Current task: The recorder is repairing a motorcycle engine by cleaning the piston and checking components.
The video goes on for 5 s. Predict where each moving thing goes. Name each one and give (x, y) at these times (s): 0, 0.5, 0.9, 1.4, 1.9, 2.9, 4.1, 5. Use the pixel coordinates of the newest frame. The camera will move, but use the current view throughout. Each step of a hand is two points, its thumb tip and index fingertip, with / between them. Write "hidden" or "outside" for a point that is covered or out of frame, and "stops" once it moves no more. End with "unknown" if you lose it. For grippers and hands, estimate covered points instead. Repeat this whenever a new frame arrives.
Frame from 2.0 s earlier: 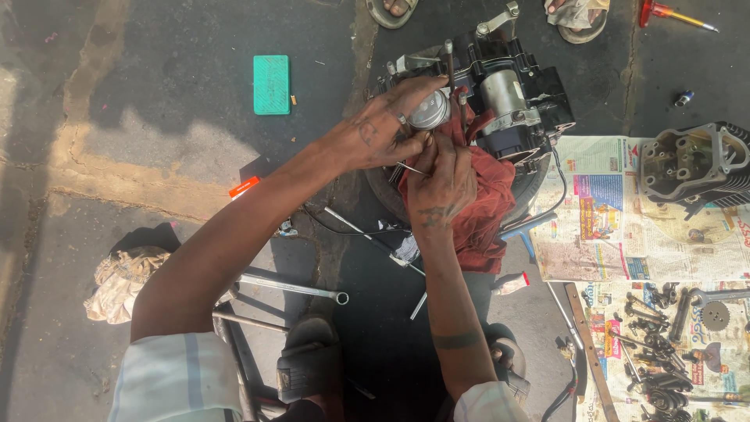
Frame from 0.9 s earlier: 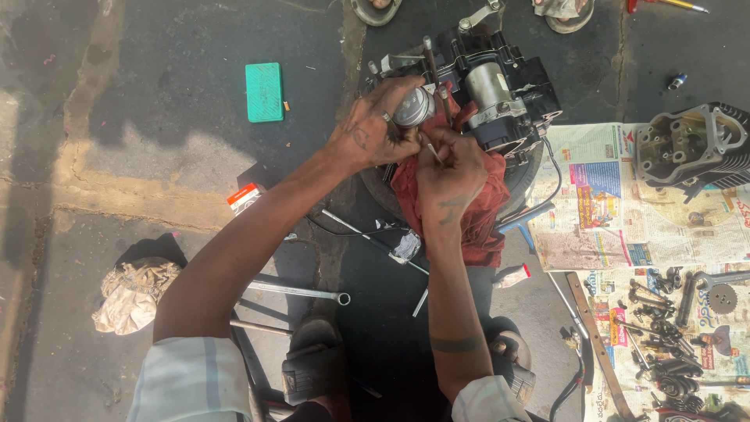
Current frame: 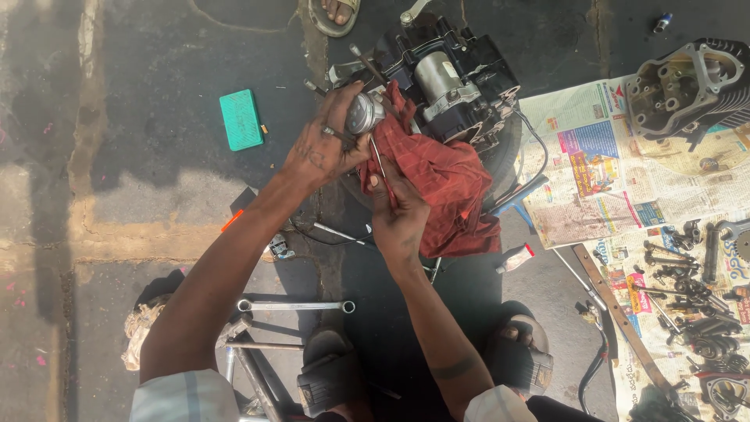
small screwdriver with red handle: (382, 171) (377, 160) (376, 155) (375, 146) (371, 141) (372, 124) (390, 149) (390, 129)
left hand: (365, 138)/(357, 81) (365, 139)/(355, 82) (363, 140)/(356, 82) (362, 132)/(351, 82) (364, 127)/(346, 78) (367, 125)/(347, 76) (361, 124)/(340, 78) (373, 131)/(339, 75)
right hand: (372, 179)/(379, 156) (375, 177)/(383, 156) (376, 178)/(381, 155) (387, 167)/(378, 141) (375, 144)/(366, 134) (373, 125)/(365, 120) (411, 163)/(403, 149) (367, 136)/(365, 131)

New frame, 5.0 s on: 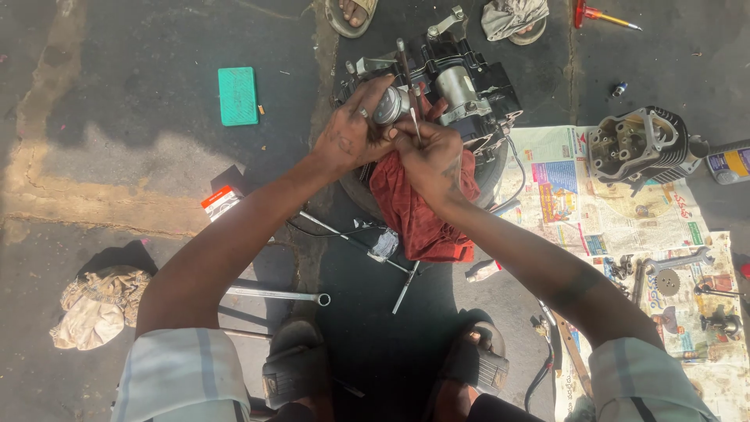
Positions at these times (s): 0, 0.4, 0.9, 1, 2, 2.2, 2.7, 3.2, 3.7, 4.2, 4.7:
small screwdriver with red handle: (417, 131) (403, 165) (394, 170) (392, 170) (408, 153) (407, 155) (401, 155) (399, 167) (404, 158) (407, 162) (397, 160)
left hand: (401, 130)/(385, 74) (389, 136)/(395, 71) (386, 132)/(396, 75) (387, 133)/(397, 76) (387, 131)/(393, 74) (389, 129)/(393, 74) (388, 125)/(391, 73) (388, 135)/(395, 75) (388, 128)/(402, 73) (388, 134)/(404, 74) (386, 133)/(402, 79)
right hand: (395, 135)/(393, 130) (409, 152)/(402, 136) (402, 147)/(397, 129) (401, 146)/(396, 128) (400, 130)/(414, 127) (402, 134)/(413, 129) (404, 140)/(403, 130) (404, 142)/(406, 136) (403, 138)/(403, 130) (405, 145)/(401, 133) (396, 141)/(397, 131)

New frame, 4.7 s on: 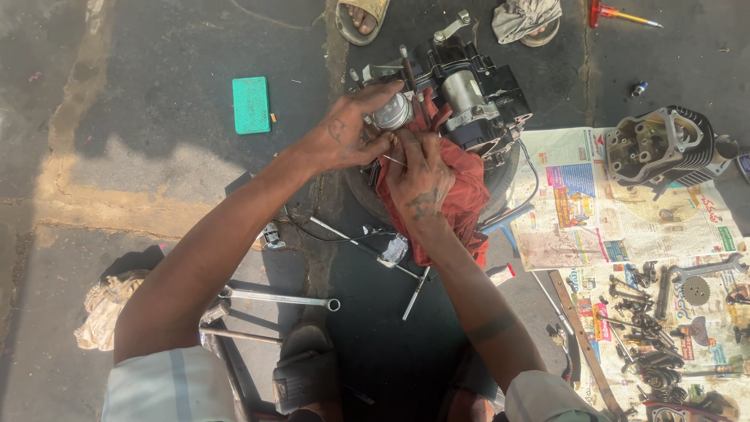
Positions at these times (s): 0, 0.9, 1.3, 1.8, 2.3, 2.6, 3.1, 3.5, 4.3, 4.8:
left hand: (388, 136)/(402, 81) (395, 142)/(408, 88) (393, 139)/(406, 89) (396, 143)/(405, 92) (394, 155)/(398, 88) (390, 141)/(391, 88) stops
right hand: (398, 144)/(398, 134) (404, 140)/(410, 137) (402, 142)/(407, 138) (401, 144)/(408, 136) (405, 142)/(411, 139) (411, 157)/(419, 147) (394, 189)/(394, 170) (401, 179)/(397, 161) (414, 162)/(409, 144) (410, 170)/(410, 154)

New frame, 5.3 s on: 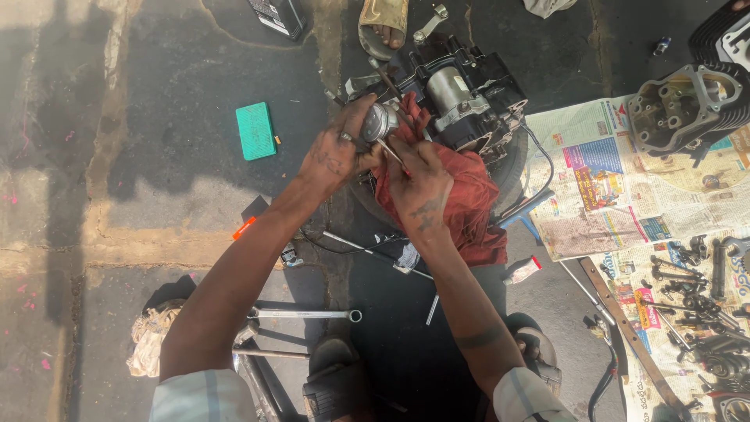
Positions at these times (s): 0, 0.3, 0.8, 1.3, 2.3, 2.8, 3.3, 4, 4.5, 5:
small screwdriver with red handle: (396, 157) (388, 156) (384, 155) (378, 164) (383, 159) (390, 156) (383, 162) (395, 162) (383, 171) (392, 171)
right hand: (390, 155)/(390, 140) (388, 152)/(388, 136) (387, 148)/(391, 139) (390, 160)/(392, 138) (390, 153)/(393, 136) (390, 148)/(396, 139) (390, 149)/(392, 138) (394, 152)/(395, 144) (402, 165)/(390, 150) (394, 170)/(386, 156)

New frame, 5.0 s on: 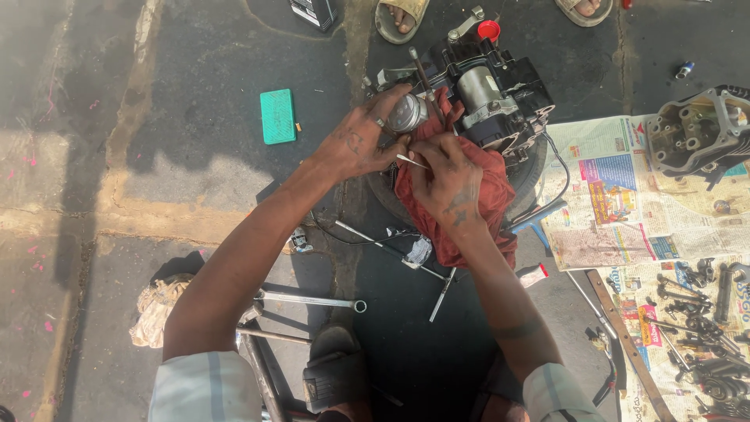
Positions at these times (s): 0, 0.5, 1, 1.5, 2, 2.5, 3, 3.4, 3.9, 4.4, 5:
small screwdriver with red handle: (417, 164) (410, 164) (412, 154) (423, 155) (417, 181) (414, 172) (413, 160) (418, 149) stops
right hand: (419, 163)/(413, 149) (416, 143)/(420, 139) (414, 147)/(418, 133) (419, 146)/(427, 134) (414, 193)/(414, 168) (406, 180)/(409, 157) (407, 176)/(416, 152) (427, 172)/(424, 148) (428, 161)/(423, 156) (426, 150)/(421, 143) (424, 163)/(419, 150)

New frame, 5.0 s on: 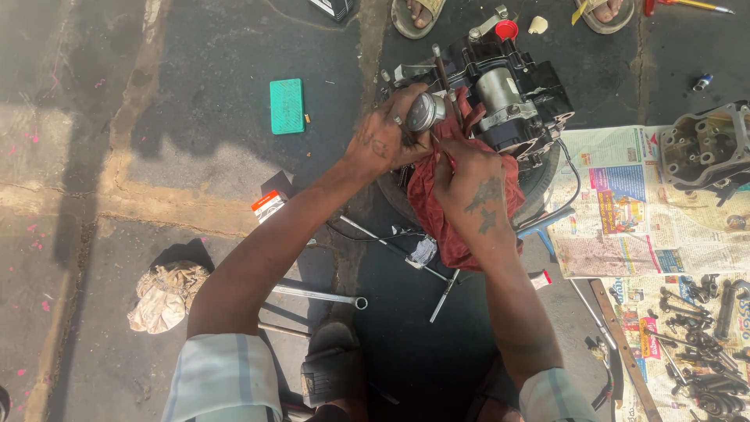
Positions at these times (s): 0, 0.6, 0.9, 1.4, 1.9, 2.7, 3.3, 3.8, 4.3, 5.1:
small screwdriver with red handle: (437, 140) (441, 154) (439, 153) (437, 146) (435, 144) (418, 137) (382, 213) (342, 299) (329, 297) (351, 285)
right hand: (441, 158)/(437, 145) (444, 174)/(447, 152) (439, 167)/(443, 145) (438, 169)/(443, 147) (438, 175)/(442, 149) (425, 169)/(427, 144) (379, 215)/(380, 220) (344, 304)/(346, 301) (344, 298)/(338, 297) (355, 295)/(346, 284)

